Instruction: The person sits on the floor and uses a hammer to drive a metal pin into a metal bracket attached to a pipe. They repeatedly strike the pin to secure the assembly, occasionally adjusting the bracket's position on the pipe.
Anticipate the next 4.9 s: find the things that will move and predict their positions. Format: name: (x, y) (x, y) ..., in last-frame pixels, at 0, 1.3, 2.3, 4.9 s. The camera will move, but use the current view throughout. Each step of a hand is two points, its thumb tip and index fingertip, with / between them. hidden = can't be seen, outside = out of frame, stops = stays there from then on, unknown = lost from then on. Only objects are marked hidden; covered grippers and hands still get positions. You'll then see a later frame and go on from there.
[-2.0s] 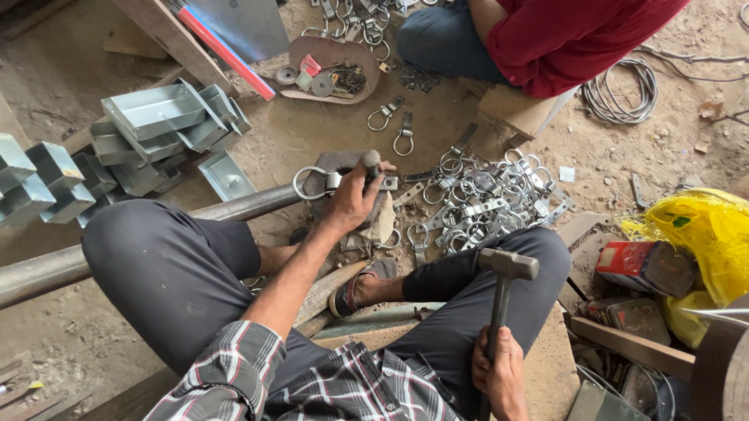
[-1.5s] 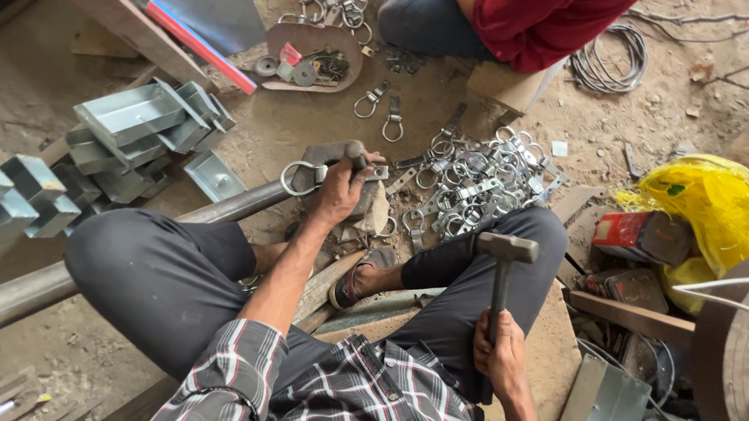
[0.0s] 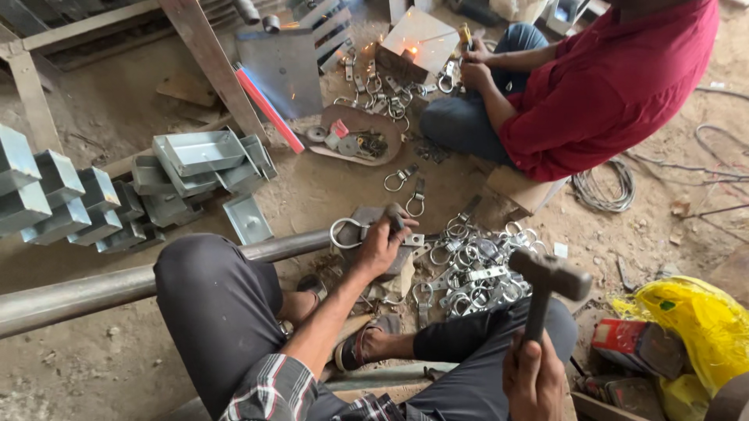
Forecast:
steel hammer: (544, 290) (539, 338) (472, 256) hidden
metal punch pin: (394, 220) (393, 218) (401, 215) (388, 192)
metal bracket with ring: (377, 236) (376, 234) (364, 234) (368, 223)
left hand: (407, 225)/(407, 219) (409, 224)/(406, 222) (411, 224)/(411, 219) (394, 201)/(396, 200)
right hand: (534, 344)/(513, 353) (532, 380)/(508, 388) (483, 309)/(474, 329) (282, 420)/(266, 378)

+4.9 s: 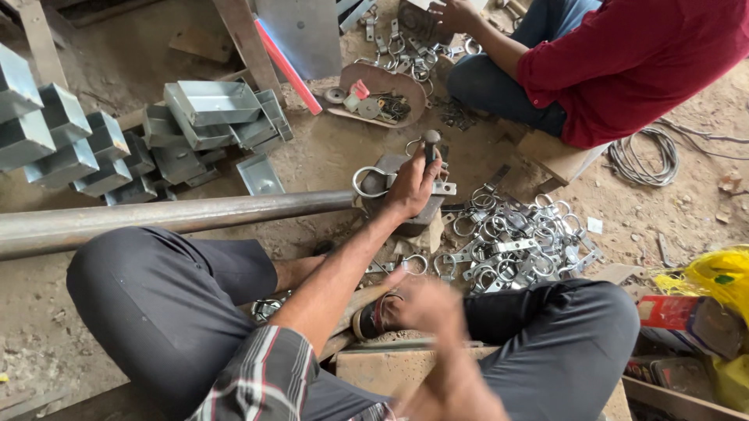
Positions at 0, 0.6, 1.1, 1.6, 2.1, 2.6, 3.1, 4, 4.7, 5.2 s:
metal punch pin: (429, 149) (397, 116) (372, 160) (338, 196) (334, 205) (336, 209) (328, 212) (311, 247) (309, 250) (314, 242)
metal bracket with ring: (404, 184) (406, 189) (404, 198) (379, 229) (379, 233) (373, 234) (365, 247) (351, 294) (352, 300) (354, 287)
iron anvil block on pale base: (406, 199) (402, 200) (402, 209) (383, 234) (385, 239) (379, 241) (374, 244) (360, 283) (360, 287) (362, 277)
left hand: (438, 158)/(438, 158) (422, 150)/(390, 133) (399, 187)/(369, 184) (369, 215)/(348, 212) (363, 216)/(348, 208) (362, 216)/(351, 216) (353, 223)/(342, 226) (338, 264)/(322, 261) (337, 269)/(320, 265) (340, 259)/(326, 258)
right hand: (316, 385)/(297, 341) (424, 201)/(431, 207) (420, 216)/(435, 219) (391, 248)/(423, 233) (394, 255)/(428, 236) (429, 254)/(435, 235) (436, 228)/(442, 218) (417, 222)/(416, 225) (423, 220)/(420, 225) (422, 218)/(426, 221)

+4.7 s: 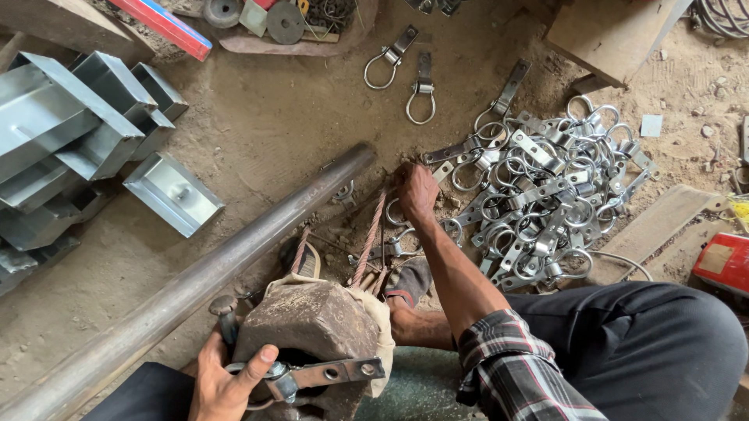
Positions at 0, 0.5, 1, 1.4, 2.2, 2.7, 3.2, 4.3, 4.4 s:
metal punch pin: (227, 322) (226, 316) (222, 258) (240, 205) (315, 243) (244, 289) (288, 286) stops
metal bracket with ring: (304, 377) (300, 367) (308, 271) (344, 232) (319, 270) (295, 342) (298, 321) stops
iron anvil block on pale base: (314, 351) (310, 347) (309, 285) (344, 249) (329, 292) stops
left hand: (270, 350)/(256, 320) (268, 341)/(258, 318) (271, 259)/(264, 252) (271, 197)/(248, 210) (337, 268)/(298, 249) (277, 308)/(280, 273) (322, 292)/(318, 275) stops
right hand: (401, 170)/(399, 176) (400, 167)/(407, 169) (450, 154)/(453, 146) (606, 390)/(623, 350) outside outside/(588, 412) outside/(586, 419) outside/(574, 406) outside/(576, 406)

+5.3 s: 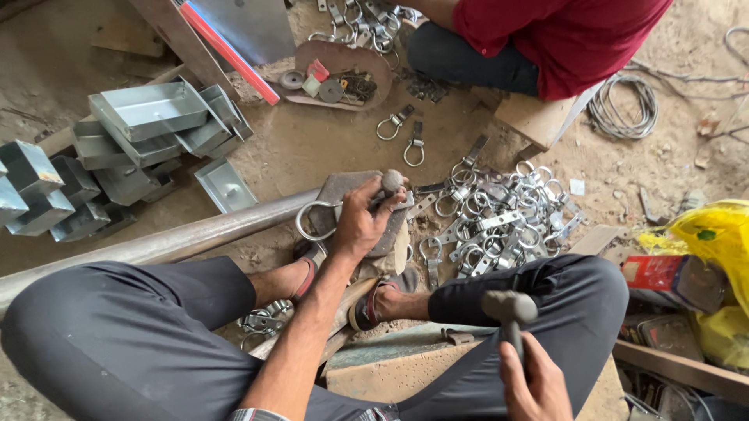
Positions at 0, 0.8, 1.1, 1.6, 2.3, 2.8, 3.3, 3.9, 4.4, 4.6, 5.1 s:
steel hammer: (510, 319) (450, 188) outside outside (682, 215) (570, 337) (543, 327) (507, 295) (441, 175) (547, 131) (483, 141)
metal punch pin: (387, 187) (401, 196) (416, 196) (404, 189) (410, 185) (349, 183) (365, 184) (389, 177) (406, 185) (400, 183) (400, 181)
left hand: (403, 195)/(403, 186) (412, 202)/(405, 190) (422, 203)/(420, 192) (414, 197)/(411, 190) (414, 195)/(415, 183) (370, 184)/(375, 178) (386, 187)/(388, 183) (398, 185)/(391, 179) (407, 193)/(407, 186) (407, 196)/(405, 181) (406, 194)/(392, 175)
right hand: (505, 348)/(503, 345) (458, 220)/(453, 226) (522, 211)/(500, 202) (545, 221)/(533, 222) (540, 206)/(511, 215) (530, 330)/(522, 330) (546, 342)/(525, 354) (509, 320)/(503, 316) (460, 226)/(476, 202) (541, 184)/(534, 189) (489, 193)/(480, 209)

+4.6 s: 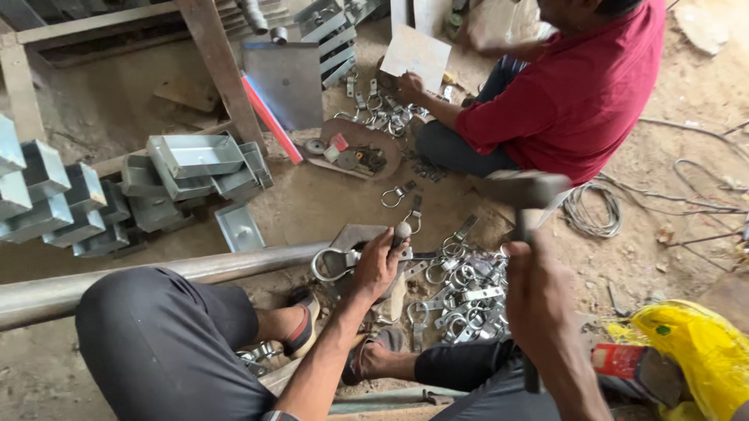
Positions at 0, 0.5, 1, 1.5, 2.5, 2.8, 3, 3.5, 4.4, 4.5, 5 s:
steel hammer: (524, 207) (475, 208) (452, 205) (477, 227) (539, 365) (541, 366) (539, 366) (538, 365) (431, 243) (426, 265) (589, 310)
metal punch pin: (400, 235) (400, 234) (402, 228) (412, 223) (372, 226) (374, 228) (376, 229) (380, 230) (399, 235) (391, 243) (369, 208)
metal bracket with ring: (360, 258) (362, 258) (365, 253) (373, 244) (367, 239) (369, 238) (367, 238) (368, 235) (369, 233) (363, 238) (363, 235)
left hand: (406, 247)/(404, 234) (404, 245)/(394, 227) (408, 238)/(403, 228) (408, 234)/(402, 223) (390, 232)/(387, 229) (391, 233)/(388, 230) (394, 234)/(391, 231) (396, 236)/(392, 233) (409, 244)/(407, 233) (408, 243)/(406, 233) (385, 213)/(389, 213)
right hand: (518, 247)/(513, 251) (477, 250)/(469, 263) (458, 242)/(461, 244) (468, 266)/(471, 268) (536, 397)/(519, 396) (537, 395)/(518, 397) (537, 396)/(519, 397) (536, 394)/(516, 396) (443, 291)/(442, 284) (437, 295)/(440, 293) (561, 353)/(542, 345)

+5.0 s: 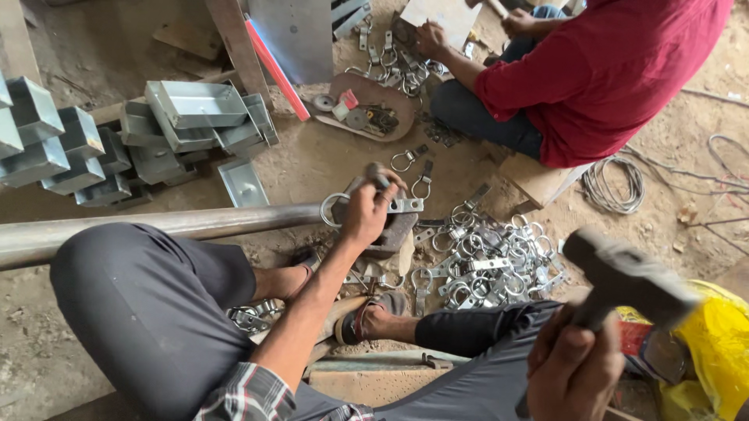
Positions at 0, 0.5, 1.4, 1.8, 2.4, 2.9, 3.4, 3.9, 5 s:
steel hammer: (612, 292) (555, 362) (542, 353) (516, 327) (440, 185) (463, 196) (536, 331) (534, 320) (537, 327)
metal punch pin: (379, 178) (387, 177) (392, 175) (404, 187) (409, 199) (411, 193) (385, 220) (357, 391) (354, 400)
left hand: (396, 184)/(400, 184) (401, 184)/(401, 186) (405, 184)/(400, 182) (412, 199)/(411, 185) (418, 212)/(414, 183) (416, 207)/(413, 189) (395, 238)/(392, 228) (342, 374)/(351, 373) (373, 212)/(378, 198)
right hand: (577, 336)/(556, 327) (544, 390)/(523, 384) (538, 379)/(514, 384) (510, 352)/(499, 347) (448, 217)/(451, 226) (480, 236)/(477, 238) (531, 355)/(513, 364) (533, 346)/(513, 358) (534, 351)/(516, 364)

